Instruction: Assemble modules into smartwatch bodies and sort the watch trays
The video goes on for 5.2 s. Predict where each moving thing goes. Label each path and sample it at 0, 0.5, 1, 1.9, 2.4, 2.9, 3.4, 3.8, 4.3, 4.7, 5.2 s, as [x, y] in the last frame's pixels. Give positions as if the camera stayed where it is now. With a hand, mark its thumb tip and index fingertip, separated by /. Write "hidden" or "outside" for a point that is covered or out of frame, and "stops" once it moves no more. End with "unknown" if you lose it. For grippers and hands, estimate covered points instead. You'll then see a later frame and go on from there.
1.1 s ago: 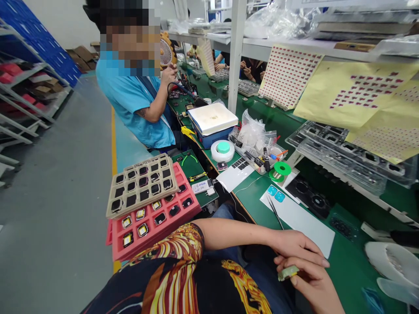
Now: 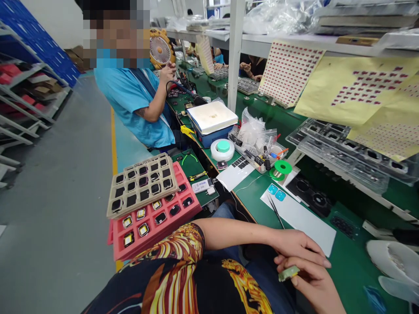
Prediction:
smartwatch body with black screen: [289, 273] [289, 272] [288, 273] [290, 274] [288, 267] [299, 265] [322, 250] [309, 242] [301, 239] [296, 240] [300, 239]
left hand: [333, 275]/[321, 269] [332, 271]/[324, 269] [333, 272]/[321, 268] [336, 274]/[320, 270] [335, 276]/[319, 271] [330, 260]/[323, 264] [308, 228]/[308, 236] [300, 235]/[303, 235] [296, 239]/[303, 237] [296, 243]/[301, 235] [301, 247]/[304, 236]
right hand: [289, 274]/[282, 267] [289, 272]/[283, 265] [289, 274]/[282, 267] [289, 274]/[283, 267] [290, 275]/[283, 271] [299, 268]/[292, 262] [320, 247]/[322, 244] [311, 245]/[307, 241] [301, 243]/[301, 239] [301, 245]/[299, 239] [300, 247]/[305, 239]

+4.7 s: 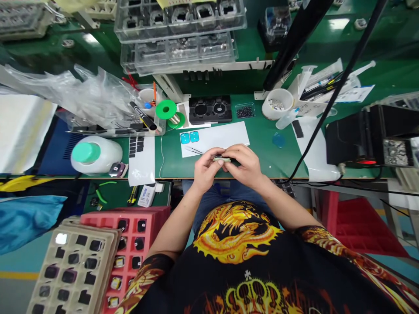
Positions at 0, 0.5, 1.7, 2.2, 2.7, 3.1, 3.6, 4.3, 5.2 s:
left hand: [223, 161]/[224, 151] [225, 162]/[223, 151] [228, 166]/[222, 151] stops
right hand: [226, 159]/[221, 158] [228, 161]/[224, 153] [220, 175]/[220, 142] stops

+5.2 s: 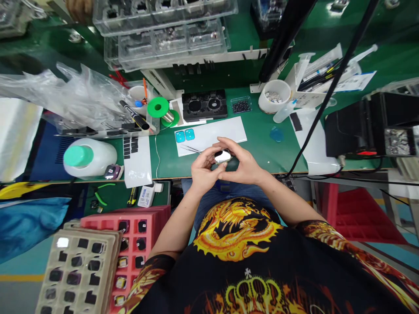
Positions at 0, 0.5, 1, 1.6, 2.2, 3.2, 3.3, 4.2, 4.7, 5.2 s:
right hand: [218, 175]/[215, 139] [219, 175]/[215, 139] [218, 175]/[216, 139] [219, 176]/[215, 139] [225, 152]/[224, 138] [229, 153]/[225, 141] [229, 152]/[225, 142] stops

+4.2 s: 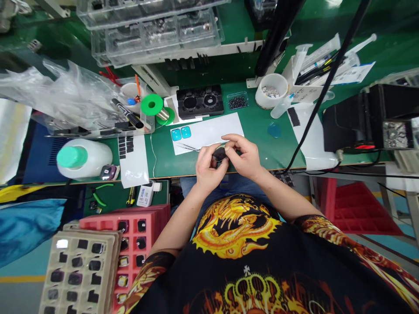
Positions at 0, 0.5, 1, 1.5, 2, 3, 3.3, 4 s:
right hand: [227, 148]/[221, 140] [226, 149]/[220, 141] [226, 150]/[220, 142] [226, 150]/[219, 143] [230, 139]/[223, 141] [228, 143]/[224, 142] [230, 142]/[226, 140] [234, 143]/[230, 142]

